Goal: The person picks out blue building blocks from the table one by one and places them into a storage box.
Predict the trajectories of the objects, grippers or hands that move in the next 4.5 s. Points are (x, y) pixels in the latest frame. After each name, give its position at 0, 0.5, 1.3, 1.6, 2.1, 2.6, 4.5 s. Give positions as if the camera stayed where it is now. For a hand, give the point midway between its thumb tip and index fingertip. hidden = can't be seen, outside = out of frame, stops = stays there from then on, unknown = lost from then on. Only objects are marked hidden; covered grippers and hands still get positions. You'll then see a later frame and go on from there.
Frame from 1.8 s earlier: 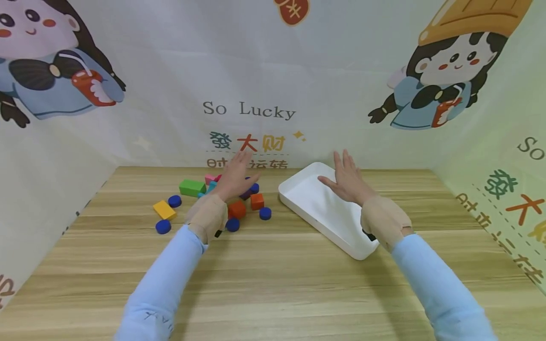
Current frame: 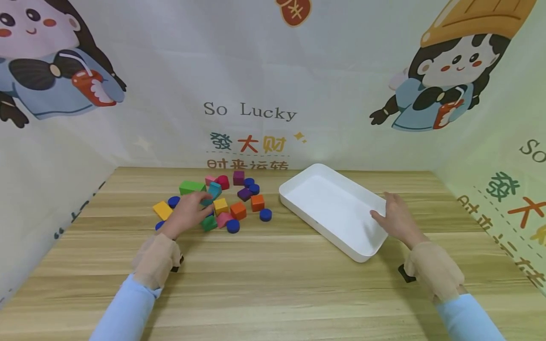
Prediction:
blue round block: (233, 225) (233, 225) (233, 225) (233, 225) (233, 225) (236, 227) (260, 209)
left hand: (212, 200) (207, 203) (220, 215) (226, 215) (235, 222) (235, 227) (262, 208)
right hand: (365, 200) (377, 207) (376, 216) (377, 215) (380, 218) (382, 217) (381, 222)

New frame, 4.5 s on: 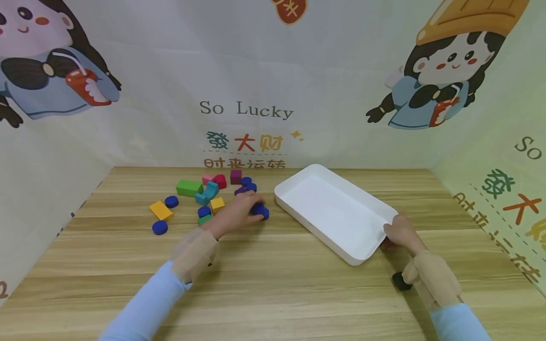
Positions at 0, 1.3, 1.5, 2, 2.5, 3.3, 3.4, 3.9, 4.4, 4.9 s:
blue round block: (257, 208) (306, 206) (310, 207) (311, 214) (310, 218) (307, 217) stops
left hand: (259, 207) (302, 205) (304, 206) (303, 210) (300, 215) (301, 214) (301, 211) (296, 197) (280, 184) (265, 186)
right hand: (378, 220) (377, 223) (377, 220) (373, 215) stops

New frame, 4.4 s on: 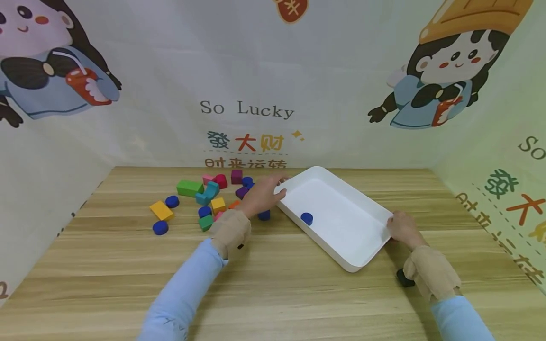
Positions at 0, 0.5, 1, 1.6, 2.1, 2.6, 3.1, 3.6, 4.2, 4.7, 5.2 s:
blue round block: (264, 215) (264, 215) (264, 215) (264, 215) (264, 215) (266, 215) (267, 216) (267, 215) (271, 203) (279, 195) (296, 196)
left hand: (281, 184) (266, 186) (257, 199) (261, 210) (260, 212) (262, 213) (260, 215) (261, 214) (268, 202) (276, 195) (292, 196)

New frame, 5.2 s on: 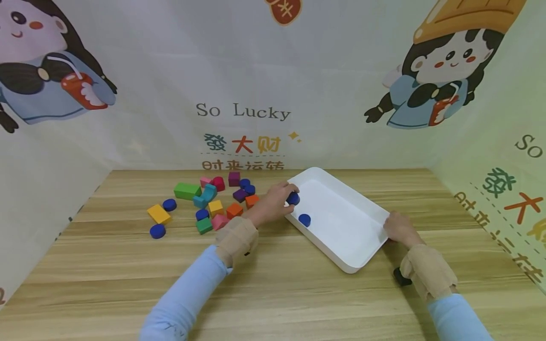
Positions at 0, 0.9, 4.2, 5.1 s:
blue round block: (293, 198) (322, 214) (321, 224) (321, 224)
left hand: (289, 198) (316, 212) (311, 203) (288, 191)

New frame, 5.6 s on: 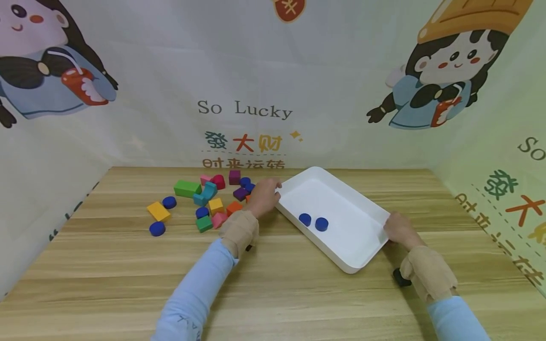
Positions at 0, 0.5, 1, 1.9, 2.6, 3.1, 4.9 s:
blue round block: (250, 188) hidden hidden hidden hidden hidden (292, 174)
left hand: (273, 189) (263, 189) (259, 189) (252, 187) (251, 188) (251, 189) (287, 175)

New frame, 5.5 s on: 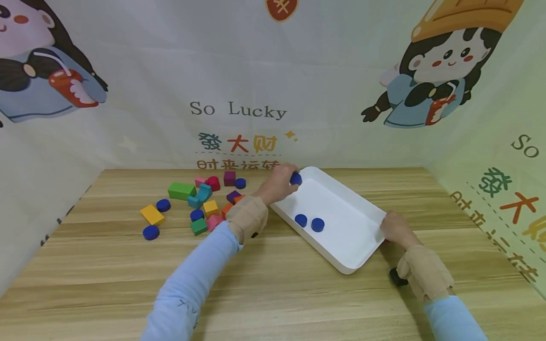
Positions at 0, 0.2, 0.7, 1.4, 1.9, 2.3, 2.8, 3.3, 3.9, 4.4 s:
blue round block: (295, 178) (298, 182) (301, 187) (299, 196) (294, 204) stops
left hand: (291, 179) (293, 181) (295, 187) (291, 195) (286, 198) (286, 200) (287, 196) (288, 194) (282, 185) (268, 179)

